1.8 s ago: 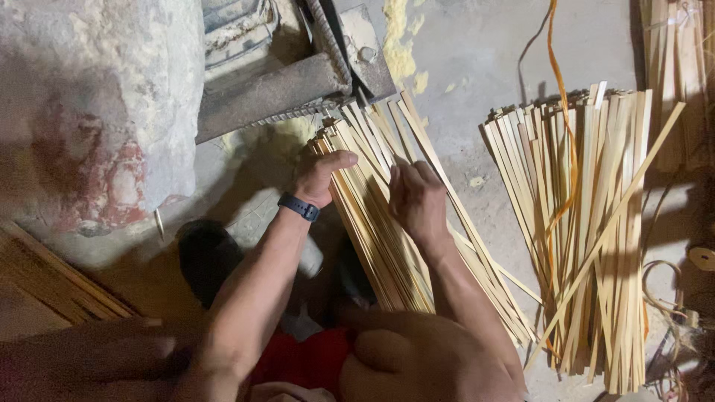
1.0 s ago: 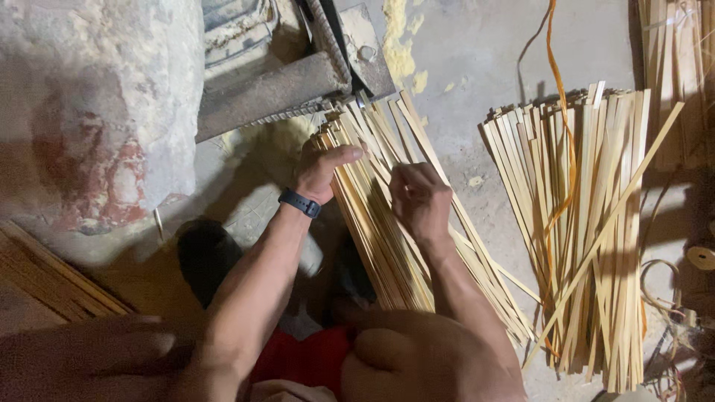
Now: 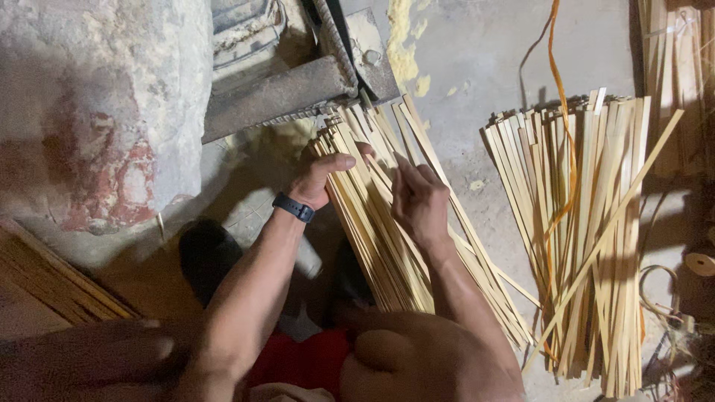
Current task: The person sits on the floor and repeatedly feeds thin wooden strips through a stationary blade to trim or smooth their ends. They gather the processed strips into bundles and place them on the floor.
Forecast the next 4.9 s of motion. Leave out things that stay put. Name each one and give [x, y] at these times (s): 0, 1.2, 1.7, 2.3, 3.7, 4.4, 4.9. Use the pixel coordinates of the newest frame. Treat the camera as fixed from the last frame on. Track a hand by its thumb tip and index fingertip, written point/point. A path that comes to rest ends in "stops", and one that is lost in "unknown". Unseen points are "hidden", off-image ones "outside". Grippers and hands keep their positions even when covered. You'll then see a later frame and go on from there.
left hand: [348, 164]/[363, 149] [346, 160]/[359, 151] [350, 156]/[360, 143] [357, 152]/[365, 147] [348, 156]/[359, 143] [355, 155]/[361, 147] [349, 152]/[354, 137]
right hand: [400, 173]/[398, 158] [379, 199]/[375, 195] [387, 138]/[382, 140] [399, 185]/[388, 175] [382, 135]/[378, 132] [402, 186]/[400, 180] [379, 134]/[374, 136]

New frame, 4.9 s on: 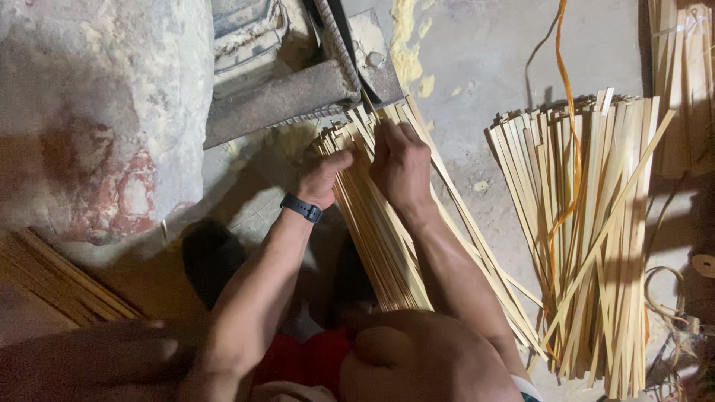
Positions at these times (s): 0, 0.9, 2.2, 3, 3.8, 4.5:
left hand: [351, 153]/[356, 138] [353, 153]/[363, 148] [364, 153]/[370, 150] [367, 154]/[368, 148] [360, 161]/[364, 138] [361, 156]/[364, 151]
right hand: [382, 135]/[377, 138] [381, 132]/[376, 120] [406, 194]/[409, 181] [408, 182]/[413, 160] [410, 174]/[414, 160] [393, 145]/[390, 135]

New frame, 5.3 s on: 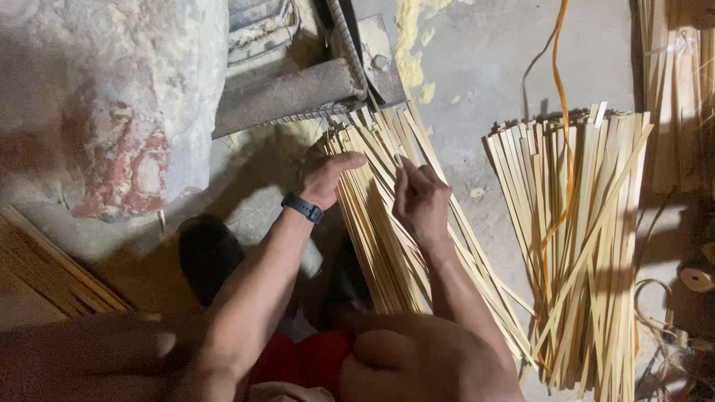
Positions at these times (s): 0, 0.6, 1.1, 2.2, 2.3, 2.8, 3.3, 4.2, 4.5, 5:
right hand: [405, 168]/[399, 159] [399, 198]/[401, 177] [384, 134]/[380, 122] [390, 143]/[383, 141] [387, 137]/[381, 134] [398, 175]/[390, 171] [409, 166]/[401, 154] [386, 145]/[382, 130] [390, 195]/[385, 190] [395, 150]/[392, 146]

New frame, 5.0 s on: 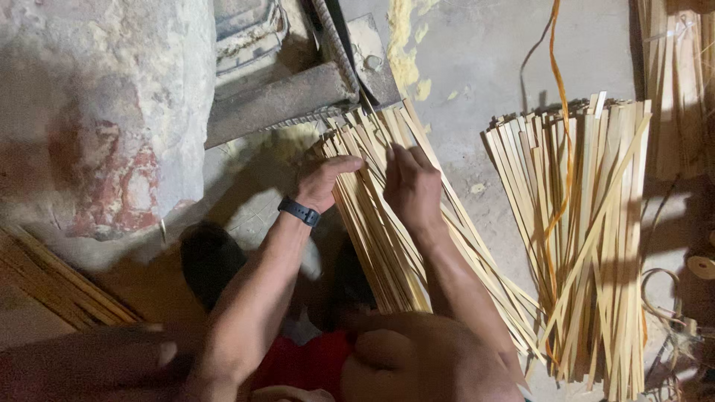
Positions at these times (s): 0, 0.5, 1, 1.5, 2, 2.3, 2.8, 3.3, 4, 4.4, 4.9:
left hand: [359, 165]/[363, 162] [365, 159]/[370, 150] [359, 156]/[369, 151] [363, 159]/[367, 142] [360, 161]/[363, 155] [362, 158]/[369, 155] [353, 151]/[364, 147] [358, 157]/[365, 157] [362, 156]/[373, 150] [352, 156]/[354, 153] [363, 159]/[365, 146]
right hand: [392, 150]/[389, 146] [391, 197]/[398, 174] [379, 130]/[374, 120] [395, 165]/[390, 160] [403, 175]/[408, 160] [399, 179]/[396, 166] [379, 150]/[378, 140] [392, 159]/[387, 149] [405, 185]/[398, 175] [377, 135]/[370, 137] [399, 193]/[386, 182]

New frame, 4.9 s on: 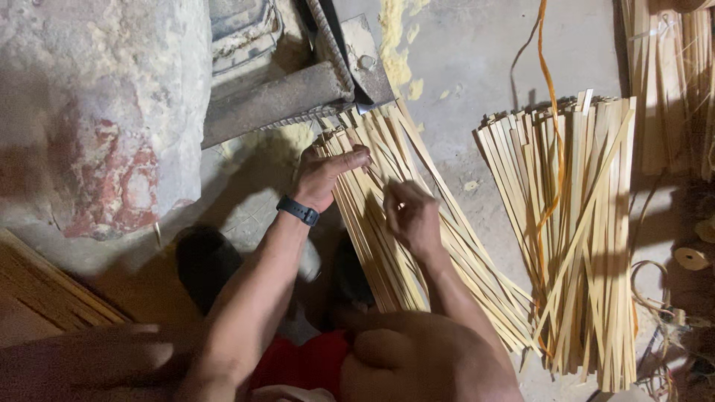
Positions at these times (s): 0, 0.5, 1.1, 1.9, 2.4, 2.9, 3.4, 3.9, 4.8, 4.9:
right hand: [394, 192]/[381, 182] [379, 146]/[377, 132] [368, 130]/[367, 138] [380, 138]/[374, 127] [379, 207]/[378, 205] [386, 179]/[384, 176] [368, 129]/[369, 122] [398, 184]/[394, 172] [387, 162]/[385, 153] [377, 147]/[374, 134]

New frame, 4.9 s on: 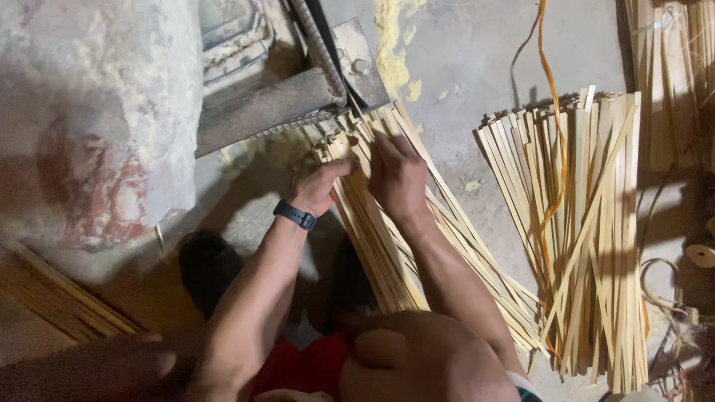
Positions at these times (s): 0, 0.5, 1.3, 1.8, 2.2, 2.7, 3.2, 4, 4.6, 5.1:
left hand: [353, 165]/[364, 159] [349, 163]/[348, 156] [347, 162]/[353, 155] [356, 158]/[367, 155] [348, 156]/[360, 148] [352, 158]/[362, 155] [361, 162]/[364, 154] [346, 159]/[358, 153] [355, 153]/[361, 148] [357, 154]/[357, 146]
right hand: [376, 150]/[373, 137] [385, 198]/[386, 181] [373, 138]/[368, 132] [392, 171]/[388, 161] [378, 151]/[375, 138] [379, 152]/[378, 143] [387, 197]/[390, 177] [365, 127]/[367, 138] [386, 162]/[383, 163] [389, 189]/[391, 168]

